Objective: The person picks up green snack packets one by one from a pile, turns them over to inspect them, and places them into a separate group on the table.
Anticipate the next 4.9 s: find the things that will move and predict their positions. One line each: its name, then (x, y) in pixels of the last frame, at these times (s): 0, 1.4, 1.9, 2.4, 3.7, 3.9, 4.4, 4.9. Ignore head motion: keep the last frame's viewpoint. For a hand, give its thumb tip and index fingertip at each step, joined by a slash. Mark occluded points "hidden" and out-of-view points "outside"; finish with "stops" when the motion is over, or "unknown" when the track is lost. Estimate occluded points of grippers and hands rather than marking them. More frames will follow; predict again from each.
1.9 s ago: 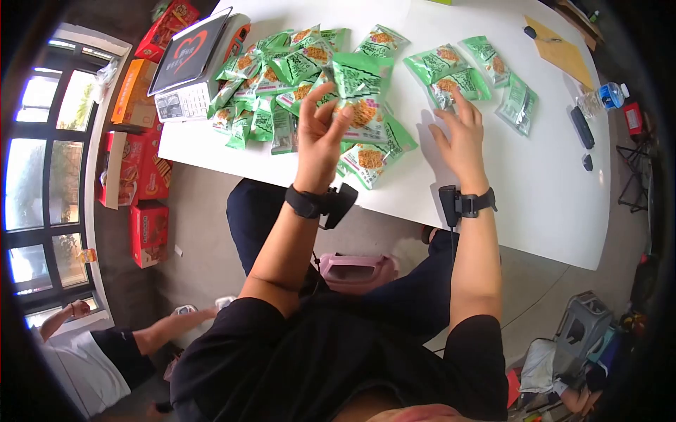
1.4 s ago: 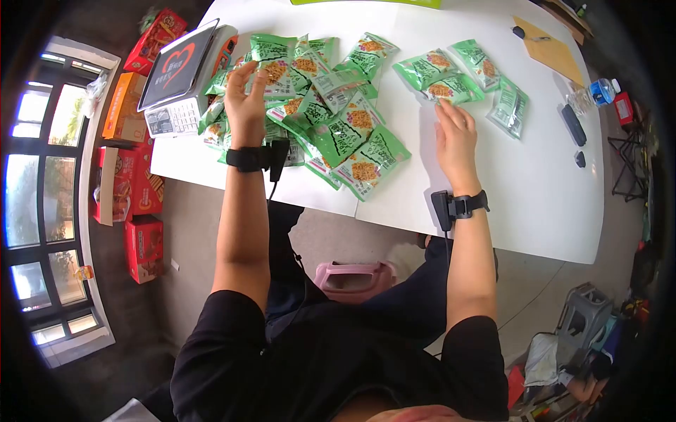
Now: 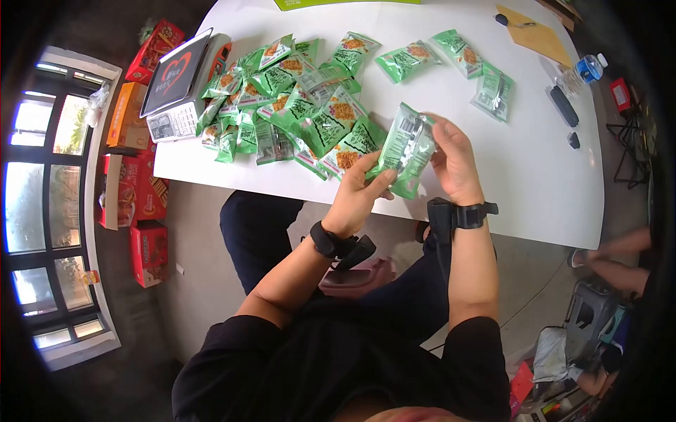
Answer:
green snack packet: (407, 151) (366, 148) (365, 152) (363, 156) (253, 81) (241, 77) (238, 93) (238, 93)
green snack packet: (493, 91) (493, 91) (493, 91) (493, 91) (491, 90) (486, 90) (429, 125) (369, 172)
left hand: (392, 170)/(394, 156) (356, 142)/(365, 124) (344, 134)/(365, 124) (334, 131)/(362, 123) (246, 91)/(243, 83) (240, 84)/(226, 79) (341, 145)/(348, 132) (350, 143)/(369, 134)
right hand: (431, 123)/(424, 117) (392, 168)/(396, 168) (390, 169)/(392, 176) (394, 175)/(391, 180) (479, 122)/(492, 113) (483, 117)/(487, 105) (467, 136)/(474, 125) (405, 198)/(408, 193)

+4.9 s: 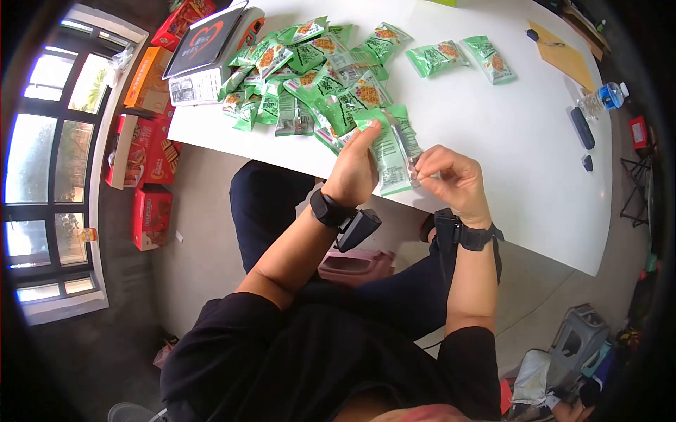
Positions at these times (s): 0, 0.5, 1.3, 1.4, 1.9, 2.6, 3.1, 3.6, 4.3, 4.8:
green snack packet: (391, 151) (386, 148) (389, 135) (385, 135) (381, 133) (396, 120) (390, 122) (403, 134) (297, 35) hidden
left hand: (374, 122)/(394, 117) (367, 122)/(385, 112) (357, 110)/(389, 105) (355, 110)/(387, 105) (343, 106)/(378, 102) (384, 136)/(374, 99) (388, 144)/(373, 103) (397, 157)/(387, 116) (286, 46)/(274, 29) (419, 37)/(418, 15)
right hand: (422, 183)/(425, 178) (416, 160)/(426, 141) (412, 162)/(411, 153) (411, 165)/(404, 156) (414, 164)/(408, 154) (411, 151)/(409, 146) (410, 147)/(400, 152) (427, 137)/(423, 148) (403, 132)/(407, 117) (382, 152)/(382, 125)

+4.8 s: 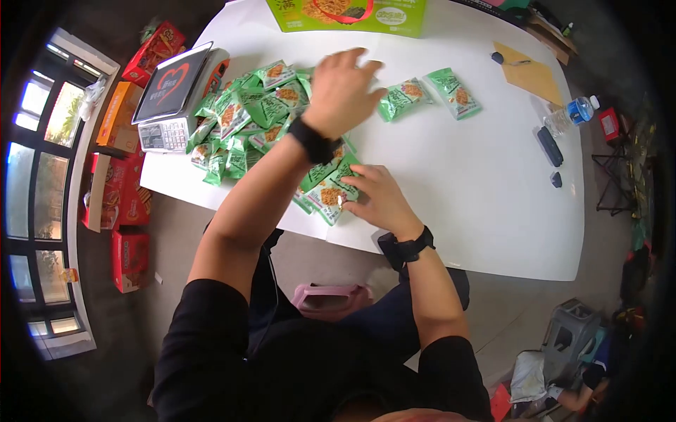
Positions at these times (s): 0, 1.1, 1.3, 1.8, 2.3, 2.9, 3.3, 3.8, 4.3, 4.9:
green snack packet: (405, 98) (405, 160) (405, 151) (417, 199) (404, 230) (403, 196) (365, 195) (356, 190) (369, 198) (398, 192)
green snack packet: (453, 93) (441, 163) (439, 174) (453, 195) stops
left hand: (381, 89)/(380, 64) (391, 172)/(421, 135) (385, 160)/(410, 132) (409, 224)/(415, 176) (397, 256)/(399, 233) (369, 222)/(369, 207) (344, 179)/(369, 171) (339, 181)/(351, 166) (354, 189)/(367, 174) (365, 199)/(369, 176)
right hand: (348, 206)/(347, 181) (444, 178)/(454, 166) (443, 182)/(452, 175) (427, 191)/(417, 185) (431, 187)/(416, 189) (432, 191)/(424, 184) (393, 226)/(385, 222) (396, 222)/(396, 208) (401, 204)/(402, 196) (396, 212)/(398, 183)

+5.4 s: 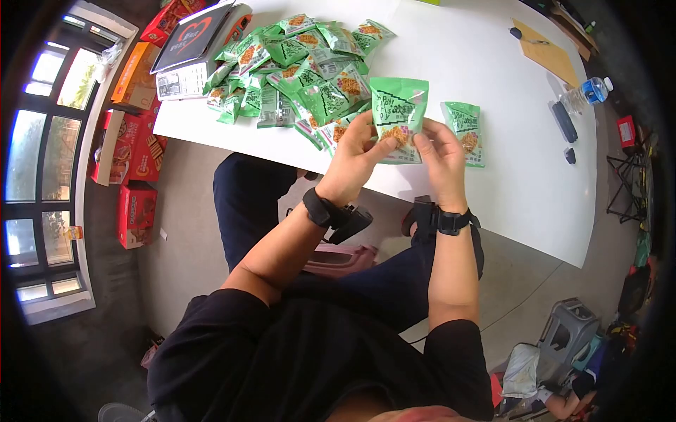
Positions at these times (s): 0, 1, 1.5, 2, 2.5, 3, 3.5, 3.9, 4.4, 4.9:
green snack packet: (398, 118) (292, 42) stops
green snack packet: (464, 133) (449, 118) (409, 118) (380, 117) (379, 114) (398, 109) (375, 120) (372, 116) (379, 127) (416, 156)
left hand: (394, 140)/(389, 113) (290, 60)/(273, 46) (382, 116)/(377, 95) (357, 101)/(369, 100) (346, 97)/(361, 97) (343, 98)/(369, 103) (352, 100)/(376, 99) (346, 102)/(361, 100) (348, 114)/(360, 108) (389, 169)/(398, 175)
right hand: (416, 138)/(415, 119) (441, 137)/(463, 112) (397, 142)/(428, 107) (409, 134)/(418, 118) (413, 135)/(415, 123) (398, 143)/(409, 144) (387, 163)/(384, 163) (396, 153)/(392, 146) (405, 143)/(413, 140) (442, 128)/(441, 133)

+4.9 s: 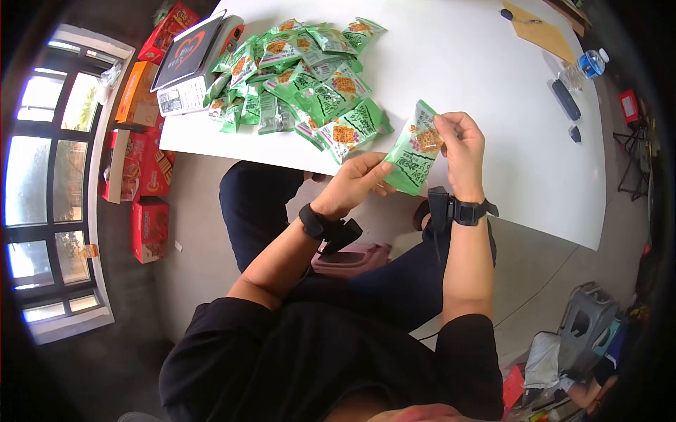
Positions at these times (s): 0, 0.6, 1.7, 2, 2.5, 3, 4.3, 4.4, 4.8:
green snack packet: (416, 148) (389, 144) (288, 55) (300, 54) (338, 50) (391, 86) (397, 67) stops
pile of green snack packets: (298, 87) (298, 87) (306, 82) (315, 78) (352, 66) (395, 77) (375, 84) (373, 83) (371, 74)
left hand: (389, 163)/(399, 168) (371, 164)/(378, 159) (255, 46)/(244, 47) (274, 35)/(273, 30) (349, 16)/(355, 3) (423, 45)/(440, 29) (357, 157)/(381, 143) (349, 149)/(367, 140) (336, 107)/(338, 86)
right hand: (439, 116)/(439, 122) (410, 120)/(403, 120) (343, 160)/(341, 100) (344, 159)/(338, 100) (339, 157)/(330, 102) (339, 160)/(330, 102) (376, 107)/(363, 88) (377, 104)/(365, 88) (367, 115)/(362, 106)

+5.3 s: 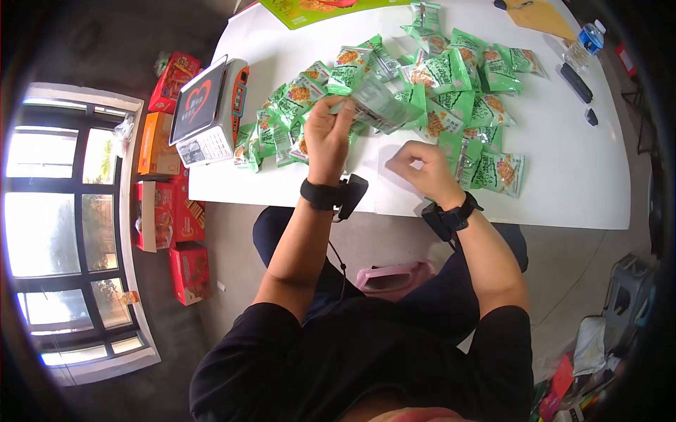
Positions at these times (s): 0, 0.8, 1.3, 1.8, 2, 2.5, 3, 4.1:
green snack packet: (378, 105) (322, 245) (278, 309) (289, 283) (289, 272) (299, 258) (299, 252) (276, 144)
left hand: (355, 106)/(355, 102) (282, 235)/(289, 217) (223, 306)/(241, 299) (246, 256)/(261, 249) (244, 253)/(260, 246) (259, 236)/(277, 221) (253, 224)/(292, 200) (276, 159)/(271, 139)
right hand: (389, 167)/(393, 167) (352, 266)/(346, 259) (326, 321)/(314, 304) (333, 310)/(316, 294) (331, 294)/(319, 282) (324, 285)/(333, 280) (327, 284)/(310, 289) (448, 207)/(465, 195)

